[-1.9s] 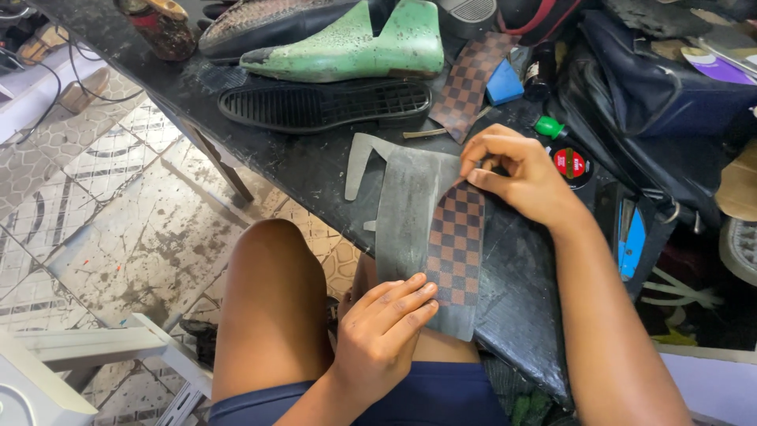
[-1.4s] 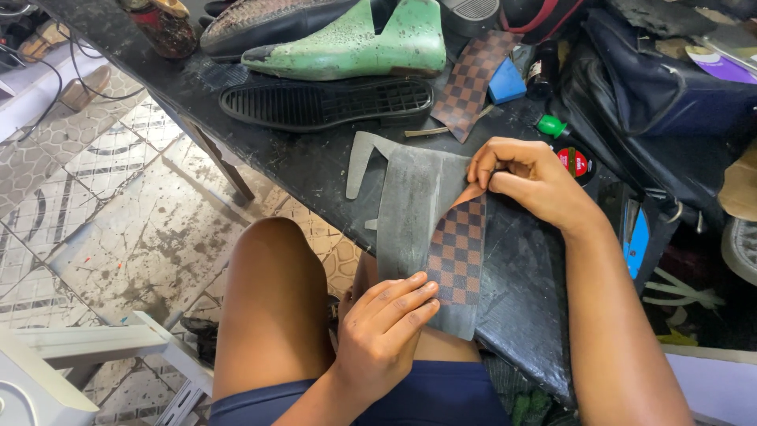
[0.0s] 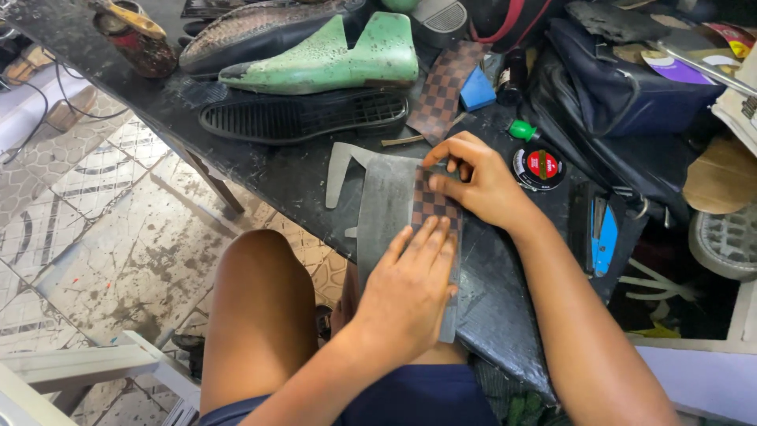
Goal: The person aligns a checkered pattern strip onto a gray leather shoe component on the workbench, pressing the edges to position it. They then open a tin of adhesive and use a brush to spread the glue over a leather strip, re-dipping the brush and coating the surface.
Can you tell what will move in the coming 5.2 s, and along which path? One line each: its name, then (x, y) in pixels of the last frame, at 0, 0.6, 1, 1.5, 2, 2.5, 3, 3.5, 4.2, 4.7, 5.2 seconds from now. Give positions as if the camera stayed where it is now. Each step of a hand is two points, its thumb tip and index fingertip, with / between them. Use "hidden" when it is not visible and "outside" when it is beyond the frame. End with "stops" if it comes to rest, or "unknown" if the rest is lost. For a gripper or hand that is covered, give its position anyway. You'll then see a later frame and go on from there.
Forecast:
checkered leather strip with orange-brown back: (435, 213) (435, 252) (507, 177) (503, 133) (492, 134) (515, 126) (381, 212) (370, 210) (362, 226) (362, 235) (362, 235)
gray leather shoe piece: (390, 219) (399, 250) (411, 253) (403, 247) (357, 195) outside (228, 6) stops
glue tin with hinged lid: (140, 43) (140, 43) (140, 43) (140, 43) (140, 43) (140, 43) (140, 43) (143, 23) (281, 153) (345, 179) (347, 180)
wooden-handled glue brush: (130, 18) (130, 18) (130, 18) (130, 18) (130, 18) (130, 18) (130, 18) (130, 18) (292, 152) (422, 140) (376, 146)
left hand: (451, 289)/(448, 234) (378, 228)/(395, 191) (377, 225)/(392, 192) (362, 270)/(349, 265) (320, 160)/(320, 70) (239, 2)/outside (206, 104)/(197, 78) (162, 29)/(71, 3) (304, 181)/(253, 122) (373, 198)/(340, 149) (377, 201)/(351, 146)
right hand: (429, 193)/(428, 166) (441, 182)/(450, 170) (579, 127)/(582, 111) (545, 112)/(562, 110) (541, 111)/(557, 109) (566, 119)/(584, 118) (383, 309)/(381, 287) (394, 142)/(396, 137) (364, 190)/(379, 139) (403, 166)/(413, 116) (363, 206)/(365, 180)

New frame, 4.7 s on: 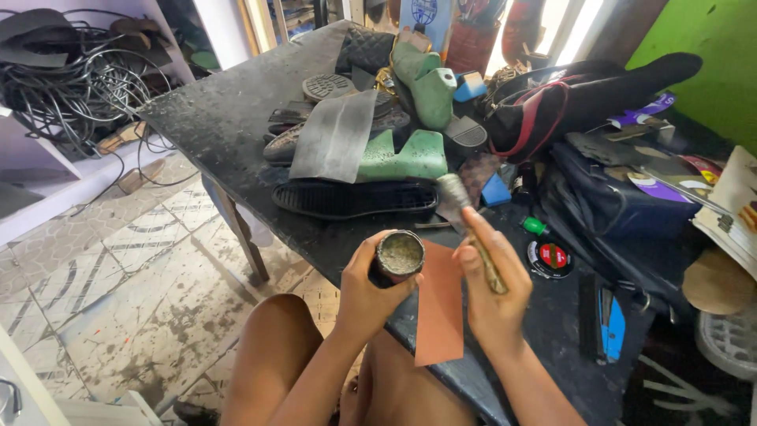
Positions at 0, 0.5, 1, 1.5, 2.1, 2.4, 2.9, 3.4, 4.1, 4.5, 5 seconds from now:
checkered leather strip with orange-brown back: (440, 304) (440, 304) (440, 304) (440, 304) (440, 304) (440, 304) (440, 304) (440, 304) (440, 304) (440, 304) (500, 334)
glue tin with hinged lid: (397, 259) (402, 259) (397, 262) (408, 269) (403, 262) (398, 265) (405, 264) (407, 254) (384, 245) stops
wooden-handled glue brush: (472, 234) (431, 234) (413, 225) (438, 171) (433, 237) (416, 241) (449, 237) (455, 242) (635, 160) (523, 241) (518, 264)
left hand: (420, 277)/(398, 234) (424, 280)/(406, 233) (418, 289)/(406, 238) (423, 297)/(381, 215) (422, 288)/(378, 214) (417, 288)/(374, 216) (415, 286)/(372, 218) (395, 276)/(372, 213) (400, 267)/(326, 217) (451, 363)/(442, 336) (438, 371)/(452, 365)
right hand: (457, 253)/(466, 216) (416, 283)/(420, 261) (414, 275)/(415, 260) (414, 195)/(422, 192) (431, 235)/(441, 233) (399, 244)/(410, 238) (442, 222)/(443, 230) (459, 213)/(462, 230) (676, 166)/(643, 160) (549, 227)/(529, 234) (533, 247)/(518, 254)

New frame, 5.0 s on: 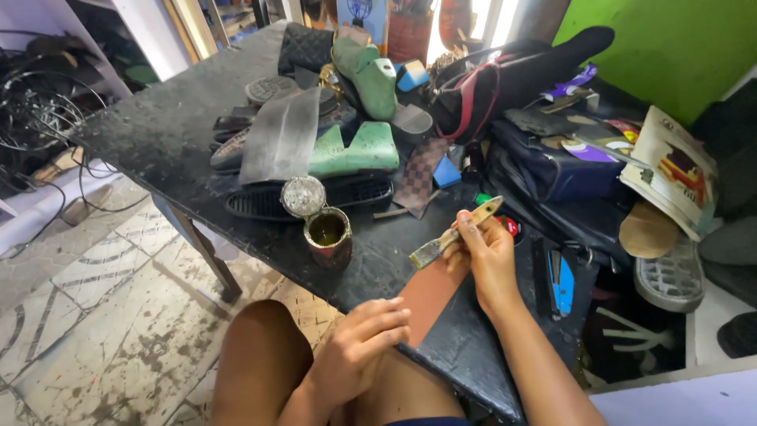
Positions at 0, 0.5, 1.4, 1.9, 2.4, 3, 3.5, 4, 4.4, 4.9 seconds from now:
checkered leather strip with orange-brown back: (431, 295) (415, 273) (412, 275) (404, 287) (416, 269) (411, 279) (409, 278) (405, 276) (398, 286) (408, 284)
wooden-handled glue brush: (455, 233) (436, 273) (443, 261) (435, 263) (423, 296) (441, 276) (441, 277) (433, 273) (426, 263) (438, 249)
left hand: (393, 343)/(404, 335) (411, 353)/(408, 334) (413, 352)/(404, 341) (391, 334)/(389, 333) (391, 332)/(387, 334) (413, 358)/(408, 339) (408, 352)/(405, 344) (402, 343)/(400, 340) stops
right hand: (467, 216)/(456, 224) (417, 286)/(431, 279) (434, 253)/(445, 250) (416, 275)/(428, 274) (411, 293)/(425, 302) (425, 285)/(430, 279) (430, 282)/(438, 273) (420, 281)/(430, 268) (409, 281)/(421, 270) (427, 251)/(440, 239)

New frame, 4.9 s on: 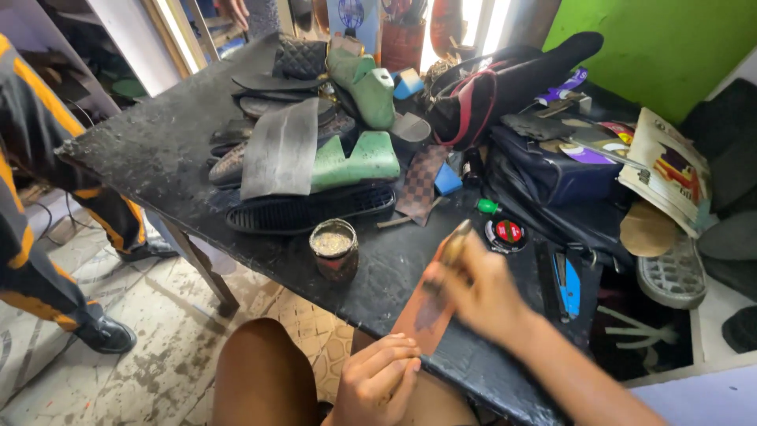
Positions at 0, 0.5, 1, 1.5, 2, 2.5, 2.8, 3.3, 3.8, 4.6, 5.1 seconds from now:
checkered leather strip with orange-brown back: (427, 305) (440, 300) (421, 266) (421, 266) (421, 266) (421, 266) (421, 266) (421, 266) (421, 266) (434, 302) (422, 310)
wooden-handled glue brush: (447, 260) (477, 198) (447, 177) (414, 200) (343, 233) (367, 214) (371, 208) (367, 187) (406, 219) (466, 266) (421, 286)
left hand: (414, 358)/(414, 360) (414, 358)/(413, 358) (339, 251)/(308, 211) (314, 221)/(321, 226) (305, 221)/(321, 238) (302, 220)/(319, 241) (301, 224)/(316, 232) (304, 227)/(315, 239) (310, 232)/(321, 231) (411, 357)/(410, 338) (412, 362)/(412, 347)
right hand: (435, 263)/(448, 250) (457, 207)/(469, 200) (461, 169)/(464, 169) (415, 198)/(433, 185) (331, 247)/(341, 225) (359, 206)/(374, 192) (369, 186)/(388, 177) (389, 166)/(388, 175) outside (469, 257)/(470, 253) (410, 299)/(421, 292)

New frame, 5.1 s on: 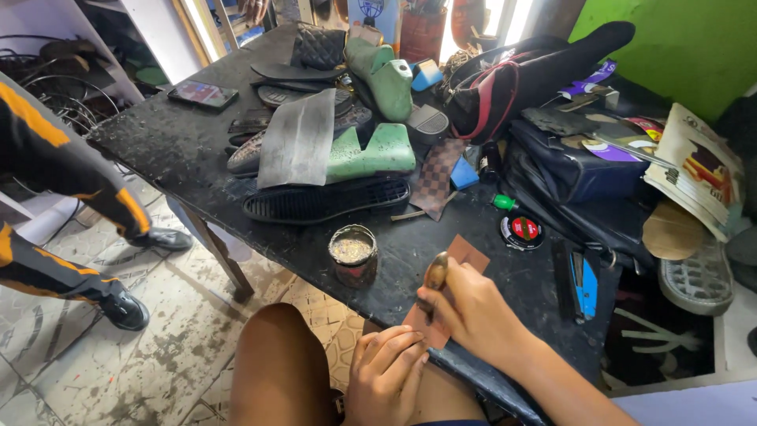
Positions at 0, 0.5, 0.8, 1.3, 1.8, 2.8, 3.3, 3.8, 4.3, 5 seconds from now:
checkered leather strip with orange-brown back: (435, 305) (438, 305) (446, 294) (444, 293) (440, 300) (443, 298) (445, 298) (451, 289) stops
wooden-handled glue brush: (434, 282) (441, 278) (482, 230) (474, 231) (449, 248) (452, 249) (458, 247) (476, 209) (472, 203) (465, 216)
right hand: (423, 294)/(434, 288) (433, 286)/(442, 287) (469, 236)/(477, 234) (462, 234)/(472, 230) (442, 253)/(450, 252) (441, 260)/(448, 251) (452, 248)/(462, 243) (460, 223)/(471, 215) stops

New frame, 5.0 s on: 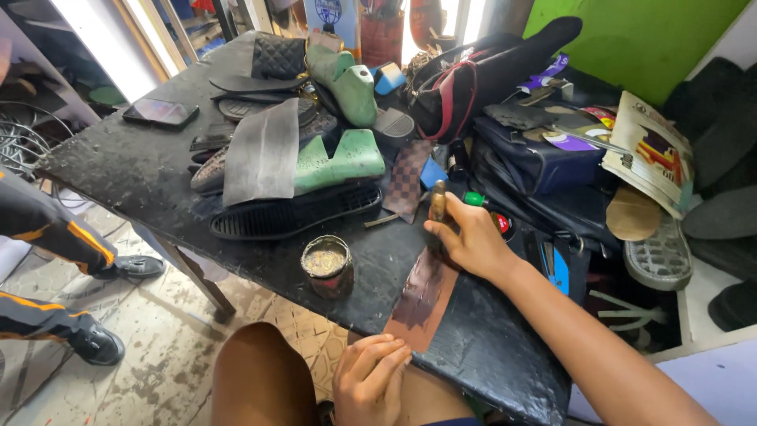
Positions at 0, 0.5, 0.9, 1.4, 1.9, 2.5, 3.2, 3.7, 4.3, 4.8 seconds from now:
checkered leather strip with orange-brown back: (425, 297) (418, 302) (419, 301) (420, 303) (412, 318) (415, 313) (433, 278) (419, 297) stops
wooden-handled glue brush: (435, 215) (428, 249) (423, 248) (428, 237) (413, 264) (420, 255) (419, 294) (437, 278) (434, 303) (434, 275)
left hand: (402, 357)/(405, 345) (404, 355)/(403, 344) (402, 358)/(404, 344) (405, 358)/(405, 346) (406, 356)/(405, 345) (403, 361)/(404, 350) (403, 359)/(403, 346) (409, 356)/(406, 350) (426, 368)/(423, 355) (421, 363)/(420, 351)
right hand: (426, 222)/(438, 213) (422, 256)/(429, 245) (417, 252)/(427, 240) (418, 248)/(430, 240) (404, 278)/(414, 271) (404, 273)/(416, 267) (412, 307)/(420, 301) (426, 296)/(430, 287) (427, 310)/(435, 308) (422, 294)/(435, 291)

